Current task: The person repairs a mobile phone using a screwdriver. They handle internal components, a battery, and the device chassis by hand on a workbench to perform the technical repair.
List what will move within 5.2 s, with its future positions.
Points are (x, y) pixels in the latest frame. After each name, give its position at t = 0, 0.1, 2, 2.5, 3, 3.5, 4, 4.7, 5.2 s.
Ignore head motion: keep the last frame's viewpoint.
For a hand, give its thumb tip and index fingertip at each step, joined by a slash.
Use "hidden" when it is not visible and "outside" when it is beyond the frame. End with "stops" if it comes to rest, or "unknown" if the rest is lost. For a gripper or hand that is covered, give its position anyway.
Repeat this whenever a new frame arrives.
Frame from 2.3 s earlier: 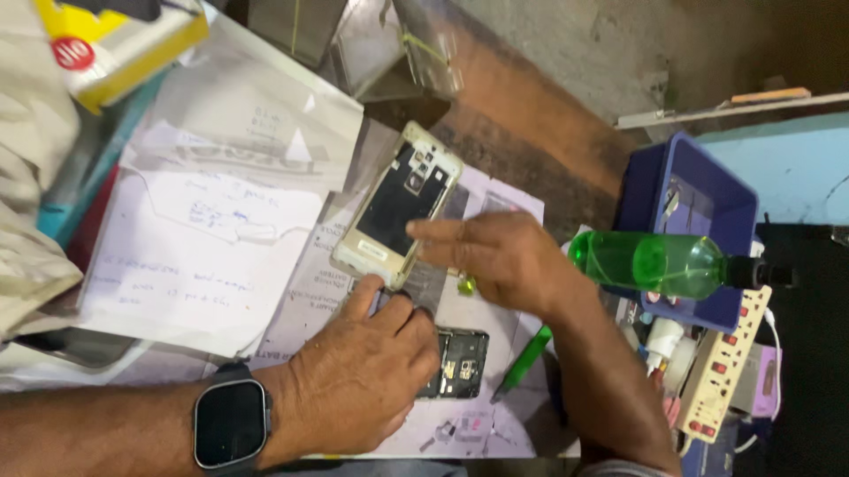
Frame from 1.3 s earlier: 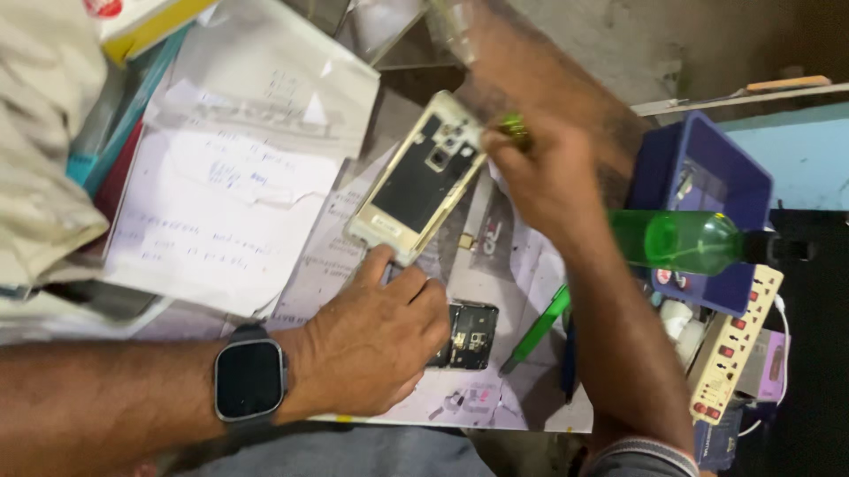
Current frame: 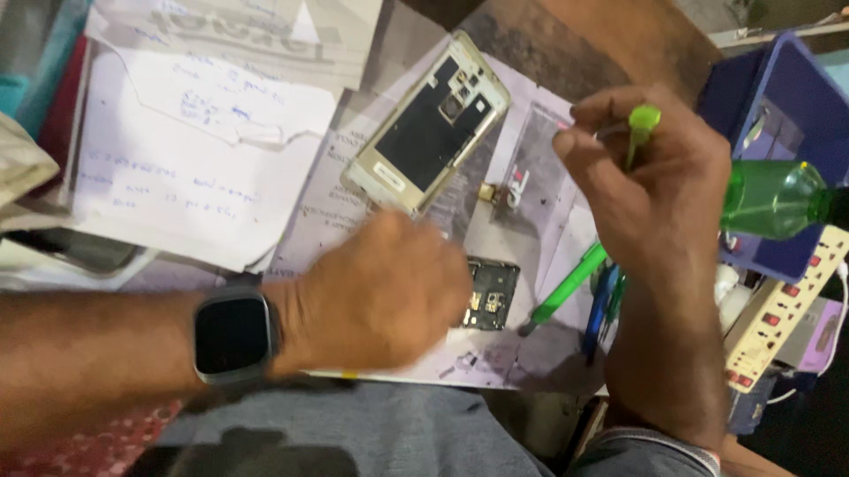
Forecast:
gold phone back cover with black inner panel: (427, 127) (427, 127) (390, 120) (400, 163) (405, 188) (403, 164) stops
small yellow-green screwdriver: (638, 135) (636, 177) (430, 249) (657, 258) (623, 347) (581, 312) (564, 277) hidden hidden
small gold phone component: (488, 193) (488, 193) (488, 193) (488, 193) (488, 193) (488, 193) (488, 193) (481, 222) (482, 265)
left hand: (449, 306)/(437, 294) (441, 258)/(418, 220) (364, 234)/(349, 62) unknown
right hand: (572, 133)/(583, 121) (567, 173)/(578, 160) (413, 218)/(401, 177) (620, 256)/(613, 252) (600, 341)/(611, 323) (562, 295)/(582, 274) (545, 263)/(567, 239) (500, 263)/(506, 247) (525, 310)/(516, 299)

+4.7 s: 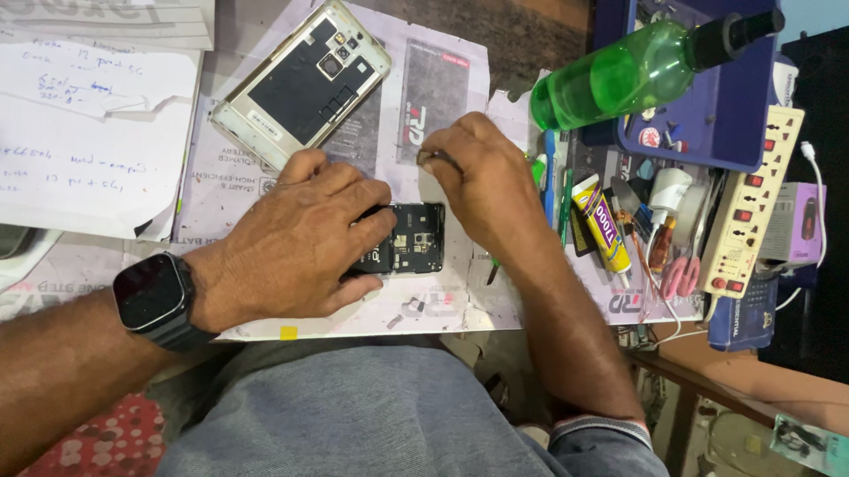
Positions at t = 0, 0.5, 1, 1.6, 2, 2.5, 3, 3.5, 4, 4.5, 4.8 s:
small gold phone component: (426, 156) (436, 199) (424, 215) (415, 214) (417, 215) (424, 220) (420, 218) (414, 214) (398, 210) (392, 198) (390, 202)
green utility knife: (536, 175) (536, 175) (536, 175) (536, 175) (536, 175) (535, 209) (599, 317) (561, 236) (521, 222) (502, 221) (497, 226)
left hand: (375, 287)/(386, 218) (390, 245)/(394, 216) (415, 225)/(407, 231) (404, 218)/(398, 231) (411, 217)/(409, 224) (420, 220)/(418, 226) (413, 213)/(410, 220) (410, 206)/(401, 210) (392, 197)/(392, 206) (385, 190)/(384, 199) (384, 193)/(389, 200)
right hand: (426, 165)/(426, 147) (453, 199)/(445, 193) (443, 213)/(437, 214) (427, 230)/(423, 216) (425, 232)/(424, 217) (511, 243)/(542, 198) (538, 294)/(553, 272) (496, 229)/(520, 206) (469, 219)/(479, 196) (440, 220)/(460, 206) (430, 225)/(450, 209)

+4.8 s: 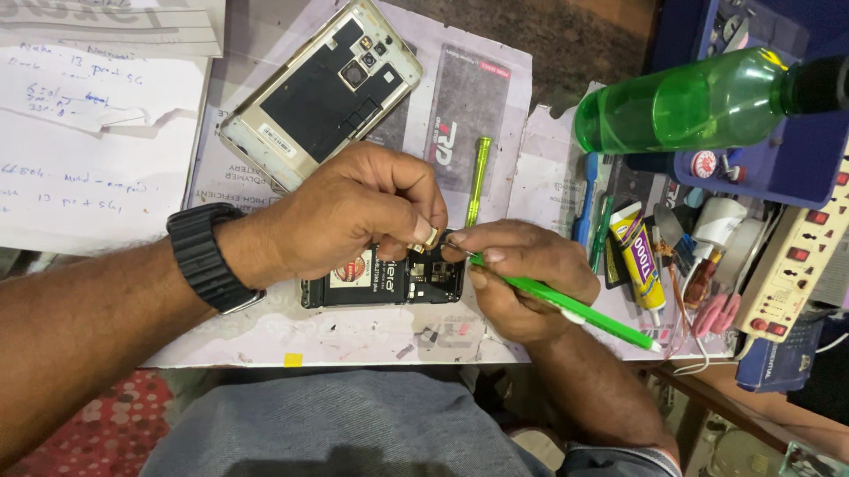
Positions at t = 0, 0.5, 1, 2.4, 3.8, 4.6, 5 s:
small gold phone component: (427, 238) (434, 250) (436, 236) (428, 224) stops
green utility knife: (557, 301) (559, 322) (571, 331) (544, 282) (541, 284) (539, 293) (538, 296)
left hand: (422, 227)/(427, 236) (425, 236)/(426, 243) (433, 219)/(424, 224) (429, 212)/(422, 223) (426, 209)/(417, 221) stops
right hand: (469, 264)/(495, 254) (478, 273)/(487, 268) (467, 266)/(492, 264) (466, 237)/(492, 233) (459, 239)/(485, 232) (460, 249)/(476, 240) (451, 254)/(474, 245)

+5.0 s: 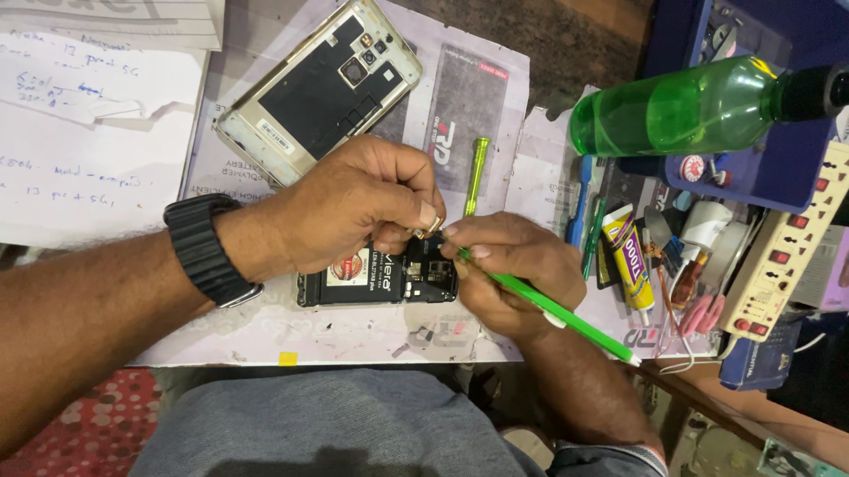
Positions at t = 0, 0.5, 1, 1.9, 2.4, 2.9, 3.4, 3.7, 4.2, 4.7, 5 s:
small gold phone component: (430, 227) (436, 224) (433, 221) (468, 213) (462, 213) (462, 225) (446, 208) (444, 208) (446, 209) (444, 215) (444, 219)
green utility knife: (549, 306) (566, 294) (577, 279) (537, 242) (558, 218) (542, 226) (596, 232) (564, 248) (582, 246) (570, 254) (571, 255)
left hand: (430, 211)/(419, 222) (434, 207)/(420, 223) (432, 205)/(414, 217) (464, 220)/(447, 219) (451, 219)/(447, 225) (453, 229)/(448, 231) (442, 218)/(435, 223) (438, 211)/(436, 221) (441, 208)/(442, 216) (439, 213)/(442, 221) (437, 216)/(440, 225)
right hand: (457, 260)/(482, 252) (481, 246)/(511, 241) (497, 240)/(524, 233) (469, 223)/(473, 222) (499, 217)/(482, 217) (477, 225)/(470, 225) (587, 212)/(529, 186) (493, 239)/(499, 209) (527, 239)/(524, 213) (485, 233)/(509, 215) (483, 235)/(505, 216)

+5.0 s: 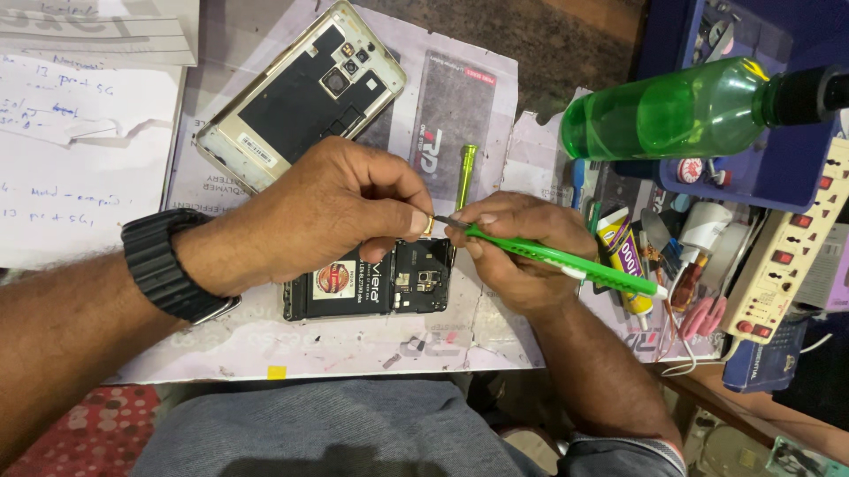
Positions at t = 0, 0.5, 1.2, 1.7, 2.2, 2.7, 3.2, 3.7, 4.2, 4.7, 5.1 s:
small gold phone component: (428, 225) (427, 222) (427, 225) (424, 218) (428, 218) (427, 218) (427, 215) (421, 218) (420, 219) (441, 230) (463, 218)
green utility knife: (557, 260) (553, 259) (555, 267) (550, 267) (552, 265) (551, 266) (550, 268) (563, 260) (566, 276) (514, 244) (552, 231)
left hand: (421, 223)/(424, 231) (420, 222)/(423, 230) (421, 220)/(424, 229) (421, 217)/(424, 226) (420, 217)/(423, 226) (422, 215)/(423, 225) (422, 212)/(423, 223) (419, 222)/(422, 229) (418, 232)/(425, 223) (442, 243)/(455, 200) (452, 232)/(455, 216)
right hand: (469, 240)/(489, 221) (469, 239)/(486, 219) (466, 240)/(482, 229) (460, 247)/(473, 229) (464, 243)/(478, 225) (461, 242)/(475, 229) (459, 247)/(473, 233) (478, 235)/(495, 220) (489, 219)/(468, 209) (455, 239)/(455, 232) (470, 227)/(470, 224)

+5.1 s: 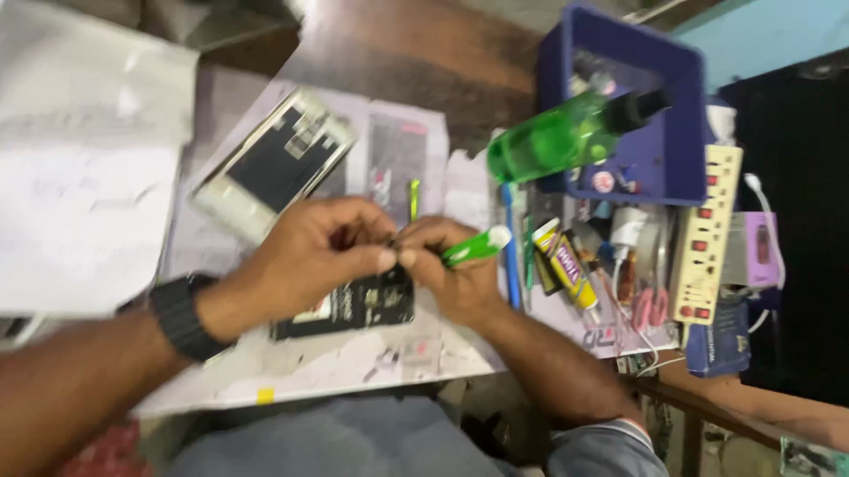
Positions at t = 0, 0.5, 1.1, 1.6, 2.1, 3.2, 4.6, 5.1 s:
small gold phone component: (397, 250) (390, 250) (364, 251) (368, 259) (365, 259) stops
green utility knife: (474, 248) (467, 250) (503, 233) (471, 244) (470, 246) (470, 244) (466, 248) (473, 247)
left hand: (385, 262)/(387, 249) (383, 262)/(385, 257) (359, 252)/(365, 249) (362, 257)/(367, 256) (358, 256)/(364, 256) (359, 261)/(362, 262) stops
right hand: (406, 257)/(407, 255) (401, 257)/(402, 254) (497, 233)/(440, 228) (413, 261)/(422, 241) (409, 262)/(419, 243) (409, 262)/(420, 243) (404, 269)/(412, 248) (414, 264)/(422, 245)

